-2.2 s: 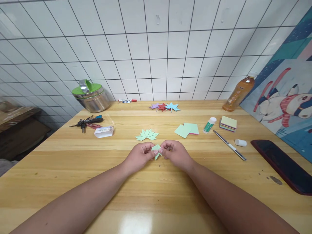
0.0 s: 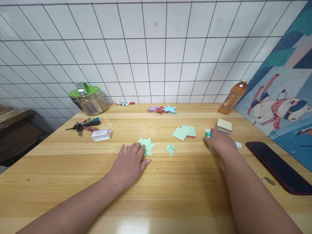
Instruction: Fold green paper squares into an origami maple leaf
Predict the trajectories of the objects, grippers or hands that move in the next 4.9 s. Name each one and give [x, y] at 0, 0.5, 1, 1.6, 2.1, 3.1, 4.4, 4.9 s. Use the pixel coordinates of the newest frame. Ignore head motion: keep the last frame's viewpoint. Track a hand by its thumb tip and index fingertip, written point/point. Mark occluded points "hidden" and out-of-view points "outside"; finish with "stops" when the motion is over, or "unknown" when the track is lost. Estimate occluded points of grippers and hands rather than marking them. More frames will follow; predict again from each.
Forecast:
large green origami maple leaf: [147, 146] [163, 164] [162, 164] [163, 162] [168, 167] [169, 167] [165, 163] [164, 164]
green and white glue stick: [208, 133] [184, 135] [182, 135] [176, 135] [173, 148] [172, 149] [180, 134] [199, 120]
left hand: [149, 160]/[147, 148] [165, 185]/[166, 162] unknown
right hand: [204, 136]/[210, 134] [177, 135]/[184, 135] [175, 136]/[180, 137] [177, 131]/[176, 137] [166, 151]/[170, 151] [166, 153]/[170, 152] [178, 134]/[178, 134] [204, 123]/[200, 119]

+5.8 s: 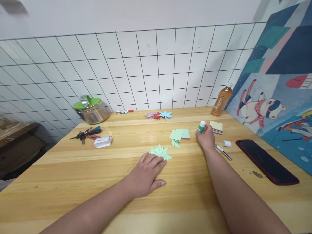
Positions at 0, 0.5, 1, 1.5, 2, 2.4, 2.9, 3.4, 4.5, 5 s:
small green folded paper leaf piece: [175, 143] [174, 144] [173, 150] [170, 149] [166, 163] [157, 161] [158, 155] [162, 164] stops
large green origami maple leaf: [160, 153] [162, 154] [152, 158] [152, 160] [153, 157] [152, 153] [152, 155] [155, 157] stops
left hand: [165, 184]/[169, 163] [157, 167]/[161, 155] [142, 157]/[153, 156] [148, 160]/[153, 155] [153, 160]/[155, 153] [153, 158]/[154, 161] [152, 156]/[154, 156] [153, 164]/[158, 159] stops
right hand: [198, 131]/[204, 125] [173, 146]/[172, 143] [178, 144]/[178, 145] [173, 150]/[172, 147] [166, 158]/[160, 152] [155, 157]/[155, 148] [159, 147]/[158, 150] [160, 160]/[161, 158] [161, 159]/[162, 160] [161, 158]/[163, 160]

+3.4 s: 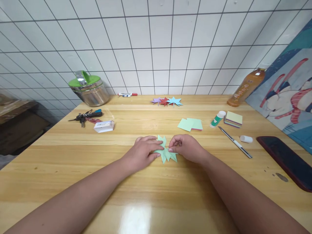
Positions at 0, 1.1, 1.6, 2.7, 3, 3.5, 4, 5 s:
small green folded paper leaf piece: [170, 155] [169, 156] [169, 156] [172, 156] [171, 156] [169, 153] [167, 150] [164, 157]
large green origami maple leaf: [161, 147] [163, 148] [163, 149] [163, 147] [162, 148] [163, 145] [157, 141] [157, 144]
left hand: [160, 155]/[165, 150] [158, 156]/[164, 151] [160, 157]/[166, 152] [162, 169]/[170, 160] [161, 167]/[170, 163] [156, 147]/[160, 136] [162, 152]/[162, 146] [162, 151]/[161, 145]

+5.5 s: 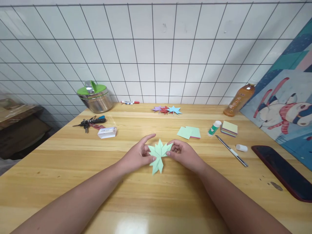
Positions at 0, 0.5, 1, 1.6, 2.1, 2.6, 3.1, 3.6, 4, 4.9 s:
small green folded paper leaf piece: [157, 166] [148, 160] [149, 156] [154, 157] [153, 160] [150, 160] [159, 157] [157, 152] [157, 153] hidden
large green origami maple leaf: [160, 151] [159, 156] [161, 155] [164, 157] [161, 154] [159, 155] [166, 151] [165, 147] [161, 141] [161, 141]
green paper square: [185, 133] [185, 133] [185, 133] [185, 133] [185, 133] [185, 133] [185, 133] [185, 133] [184, 134] [158, 154]
left hand: [158, 159]/[155, 136] [152, 150]/[152, 144] [154, 163]/[157, 153] [154, 162]/[154, 155] [147, 151]/[151, 144] [148, 146]/[150, 144] [155, 160]/[164, 153] [154, 156]/[161, 146] [157, 163]/[161, 144] [155, 150]/[156, 153]
right hand: [165, 153]/[165, 149] [172, 151]/[173, 154] [176, 156]/[169, 158] [176, 151]/[168, 147] [166, 158]/[156, 151] [158, 167]/[152, 154] [170, 154]/[166, 147] [201, 132]/[200, 125] [194, 142]/[182, 133] [167, 161]/[157, 158]

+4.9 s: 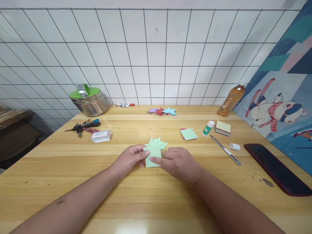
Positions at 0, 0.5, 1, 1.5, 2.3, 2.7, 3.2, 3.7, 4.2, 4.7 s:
green paper square: [153, 156] [154, 155] [155, 154] [155, 155] [155, 161] [154, 156] [154, 158] [153, 157] [152, 167] [144, 152]
left hand: [150, 152]/[151, 156] [152, 154]/[153, 161] [154, 157]/[154, 163] [154, 158]/[153, 163] [155, 162]/[150, 169] [154, 158]/[150, 167] [154, 159]/[146, 167] [154, 157]/[147, 166] [155, 159]/[154, 163] [145, 144]/[145, 147]
right hand: [162, 163]/[152, 161] [160, 152]/[161, 154] [160, 153]/[161, 141] [159, 152]/[161, 155] [158, 157]/[159, 161] [155, 159]/[157, 157] [158, 152]/[160, 155] [156, 153]/[159, 156] [155, 163]/[158, 166] [157, 159]/[156, 161]

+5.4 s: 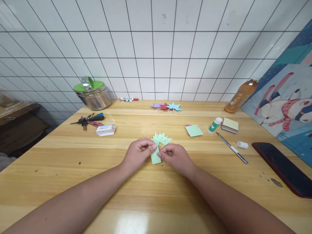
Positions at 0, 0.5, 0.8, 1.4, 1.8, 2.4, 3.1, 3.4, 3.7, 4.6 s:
green paper square: [156, 155] [148, 154] [156, 157] [143, 133] [145, 135] [148, 135] [145, 133] [145, 136] [139, 139] [155, 139]
slim silver utility knife: [232, 148] [232, 148] [227, 144] [221, 140] [219, 143] [227, 141] [227, 140] [237, 141] [238, 145] [188, 129]
left hand: [157, 146]/[156, 149] [149, 143]/[149, 146] [161, 148]/[159, 152] [140, 127]/[141, 130] [141, 127]/[143, 131] [143, 129]/[145, 132] [140, 127]/[142, 130] [140, 129]/[142, 133] [135, 131]/[138, 134] [153, 130]/[153, 136]
right hand: [159, 154]/[160, 158] [168, 150]/[168, 154] [210, 133]/[212, 136] [230, 147]/[225, 146] [224, 149]/[222, 150] [230, 145]/[228, 146] [230, 146]/[228, 146] [237, 146]/[235, 144] [238, 150]/[236, 150] [192, 138]/[191, 137]

